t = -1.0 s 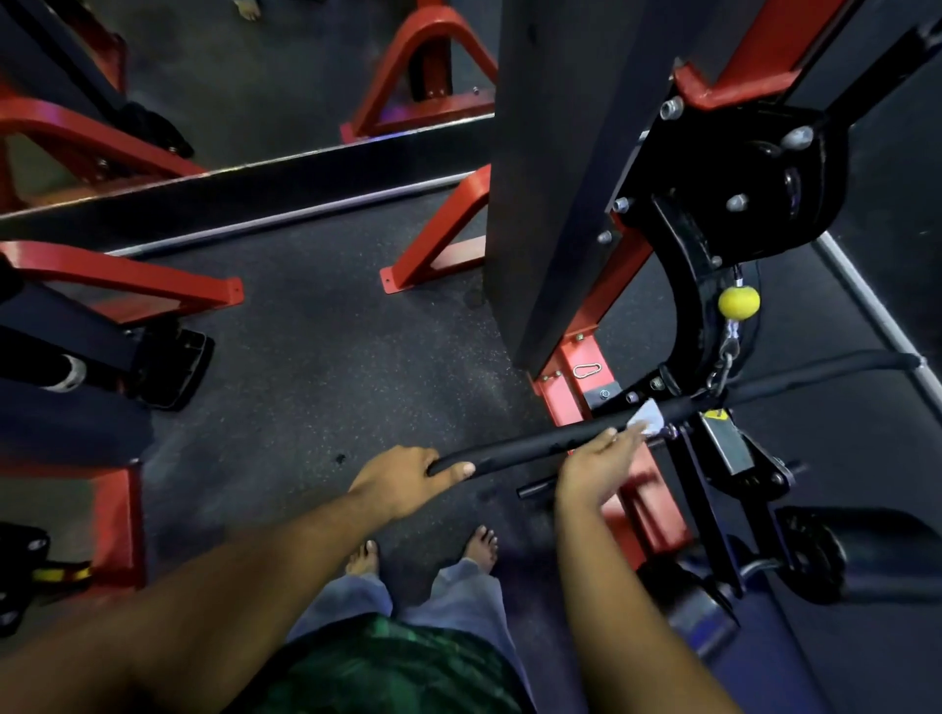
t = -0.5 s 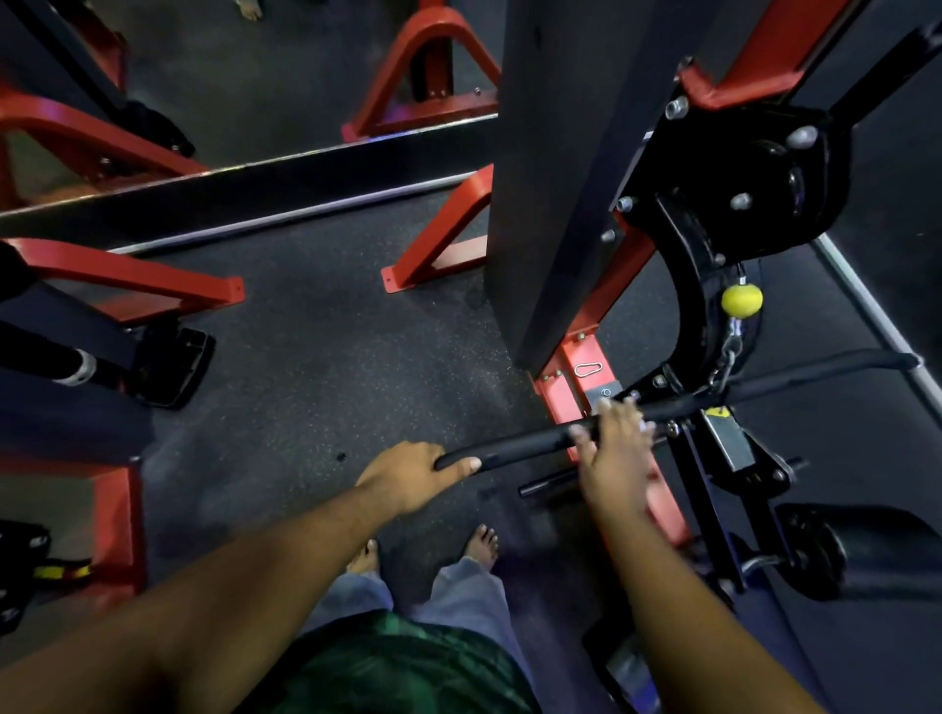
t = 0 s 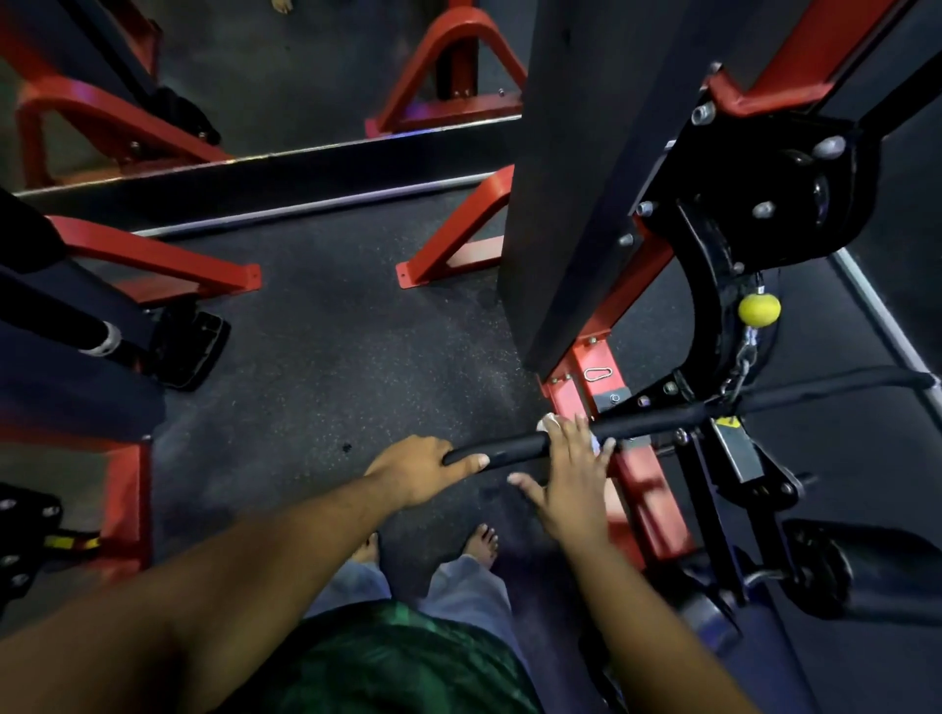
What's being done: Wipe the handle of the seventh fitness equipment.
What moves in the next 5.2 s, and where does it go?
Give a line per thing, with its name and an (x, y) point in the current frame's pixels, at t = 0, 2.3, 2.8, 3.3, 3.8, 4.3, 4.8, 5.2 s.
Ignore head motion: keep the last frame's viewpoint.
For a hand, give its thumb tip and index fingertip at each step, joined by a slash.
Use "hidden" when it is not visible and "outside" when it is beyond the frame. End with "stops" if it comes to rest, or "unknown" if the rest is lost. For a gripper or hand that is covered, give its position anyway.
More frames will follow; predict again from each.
white wet wipe: (559, 428) (601, 429) (526, 442) (458, 458) (393, 484) (410, 482) (356, 528) (335, 522)
left hand: (488, 461)/(443, 478) (449, 478)/(417, 492) (402, 496)/(382, 505) (372, 499)/(354, 512) (353, 503)/(351, 517) (351, 510)/(354, 524) (351, 506)/(369, 473) (346, 496)/(357, 448)
right hand: (512, 469)/(547, 427) (559, 431)/(614, 432) (466, 484)/(520, 435) (388, 509)/(446, 452) (347, 540)/(399, 472) (377, 509)/(430, 472) (402, 515)/(375, 480) (394, 517)/(346, 472)

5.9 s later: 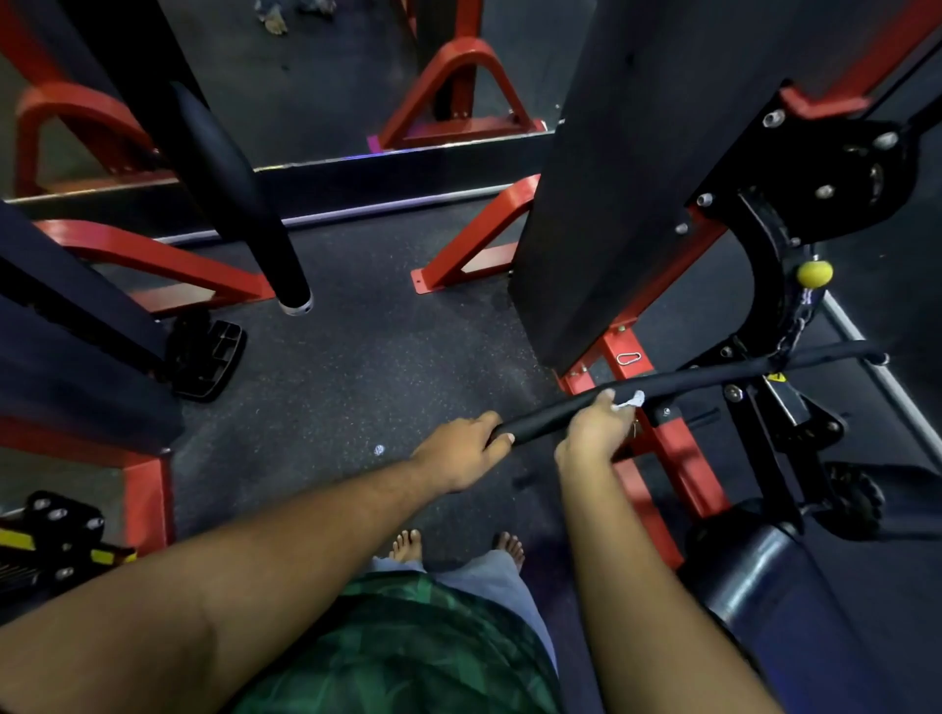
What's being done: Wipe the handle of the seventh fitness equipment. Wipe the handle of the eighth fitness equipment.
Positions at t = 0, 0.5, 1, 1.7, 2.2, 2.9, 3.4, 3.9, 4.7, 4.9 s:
white wet wipe: (631, 400) (570, 386) (655, 371) (711, 374) (704, 393) (677, 567) outside outside outside outside
left hand: (508, 434)/(494, 436) (495, 404)/(491, 441) (539, 407)/(512, 444) (632, 413)/(606, 399) (626, 415)/(606, 398) (623, 555)/(645, 496) outside outside outside outside
right hand: (609, 390)/(621, 390) (562, 411)/(577, 383) (624, 397)/(651, 370) (675, 377)/(706, 387) (664, 378)/(668, 393) (675, 580)/(663, 580) outside outside outside outside

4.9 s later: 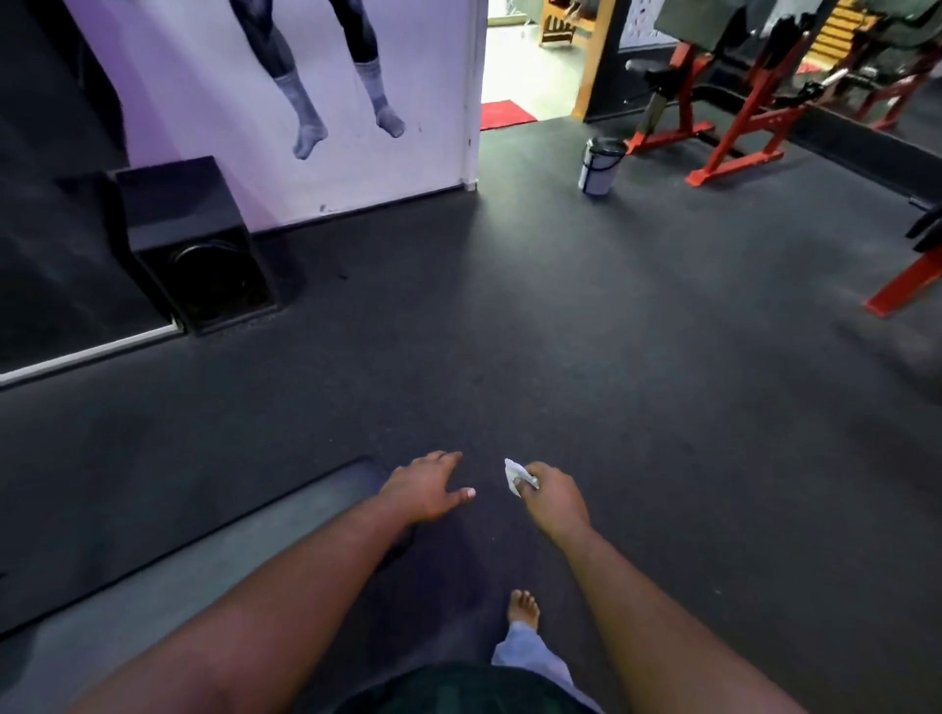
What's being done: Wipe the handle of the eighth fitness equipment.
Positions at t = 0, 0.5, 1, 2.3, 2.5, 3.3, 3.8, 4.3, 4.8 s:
white wet wipe: (518, 476) (488, 332) (381, 244) outside outside outside outside outside outside
left hand: (472, 491)/(456, 449) (469, 355)/(444, 337) (369, 272)/(344, 269) outside outside outside outside outside outside
right hand: (523, 483)/(521, 483) (492, 334)/(495, 341) (384, 245)/(387, 250) outside outside outside outside outside outside

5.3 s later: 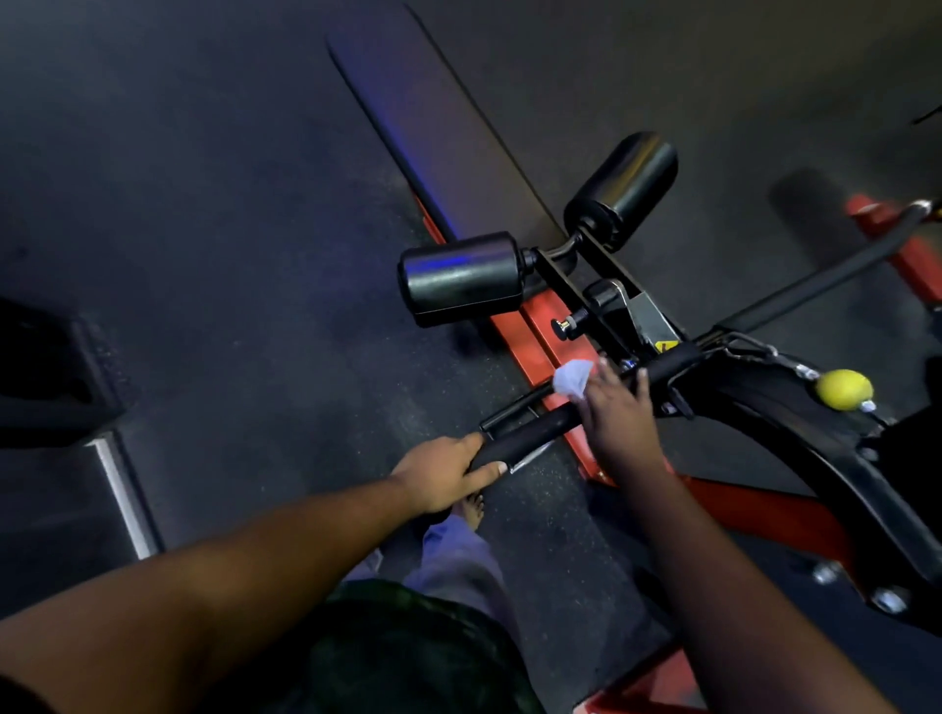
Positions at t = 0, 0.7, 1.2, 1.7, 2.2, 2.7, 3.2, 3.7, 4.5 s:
white wet wipe: (573, 378) (536, 429) (538, 424) (595, 430) (534, 451) (538, 447) (542, 406) (568, 384) (446, 470)
left hand: (502, 465)/(476, 460) (495, 476)/(469, 470) (490, 480)/(463, 471) (491, 482)/(462, 471) (453, 483)/(427, 471) (409, 491)/(384, 473) (381, 502)/(357, 482) (382, 494)/(357, 476) (332, 514)/(348, 495)
right hand: (583, 395)/(586, 388) (553, 437)/(532, 410) (550, 440)/(549, 403) (582, 417)/(584, 400) (584, 389)/(554, 397) (530, 411)/(508, 417) (517, 409)/(564, 408) (545, 376)/(570, 383) (388, 481)/(398, 447)

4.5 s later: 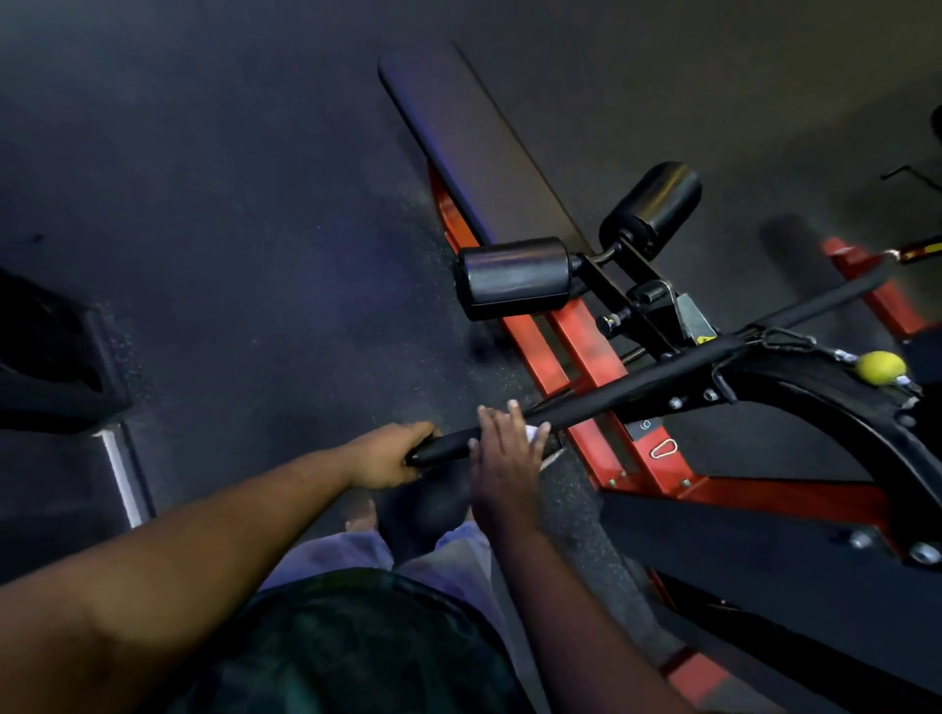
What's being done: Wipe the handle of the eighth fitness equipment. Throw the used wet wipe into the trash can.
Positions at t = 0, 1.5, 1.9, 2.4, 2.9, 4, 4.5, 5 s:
white wet wipe: (530, 434) (568, 424) (651, 356) (624, 367) (603, 408) (501, 438) (310, 321) (119, 109)
left hand: (417, 476)/(435, 456) (493, 439)/(455, 435) (573, 418)/(534, 412) (568, 429)/(530, 426) (489, 472)/(463, 456) (423, 458)/(430, 394) (255, 366)/(257, 299) (55, 150)/(30, 92)
right hand: (475, 443)/(482, 413) (610, 361)/(582, 373) (617, 361)/(671, 372) (579, 390)/(572, 378) (554, 406)/(547, 397) (487, 430)/(485, 459) (307, 328)/(327, 327) (117, 112)/(138, 118)

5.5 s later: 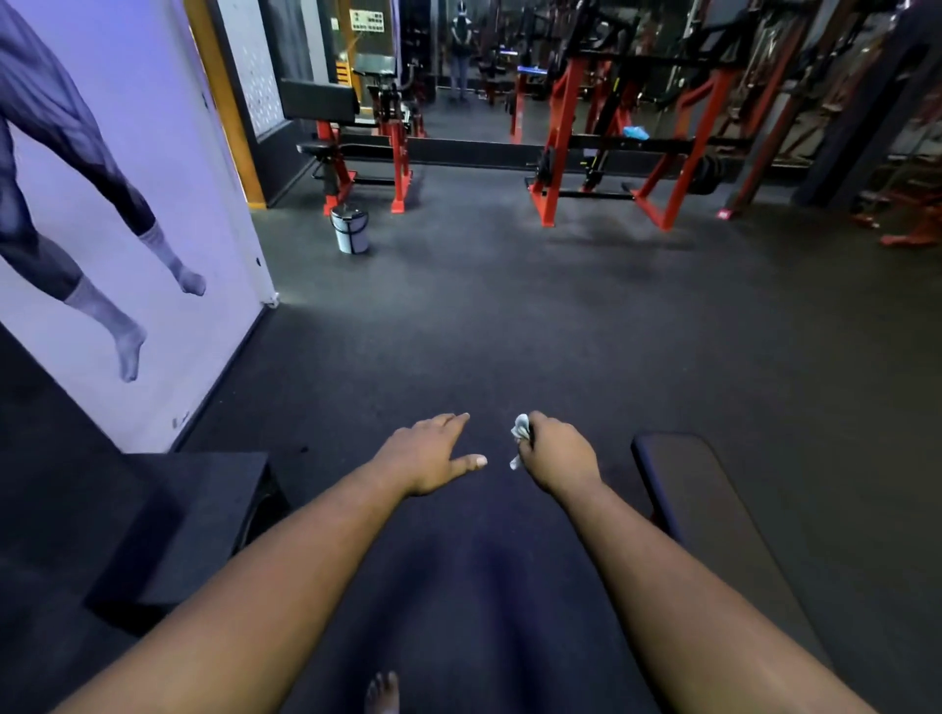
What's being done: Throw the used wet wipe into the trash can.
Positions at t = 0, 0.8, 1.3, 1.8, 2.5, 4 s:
white wet wipe: (520, 434) (447, 287) (456, 234) (440, 196) (446, 169) (417, 136)
left hand: (485, 457)/(464, 408) (422, 290)/(411, 273) (436, 239)/(425, 230) (419, 196)/(410, 193) (432, 168)/(423, 168) (410, 140)/(399, 145)
right hand: (522, 434)/(529, 435) (446, 284)/(452, 289) (455, 227)/(460, 237) (439, 187)/(444, 199) (446, 164)/(449, 172) (416, 134)/(419, 137)

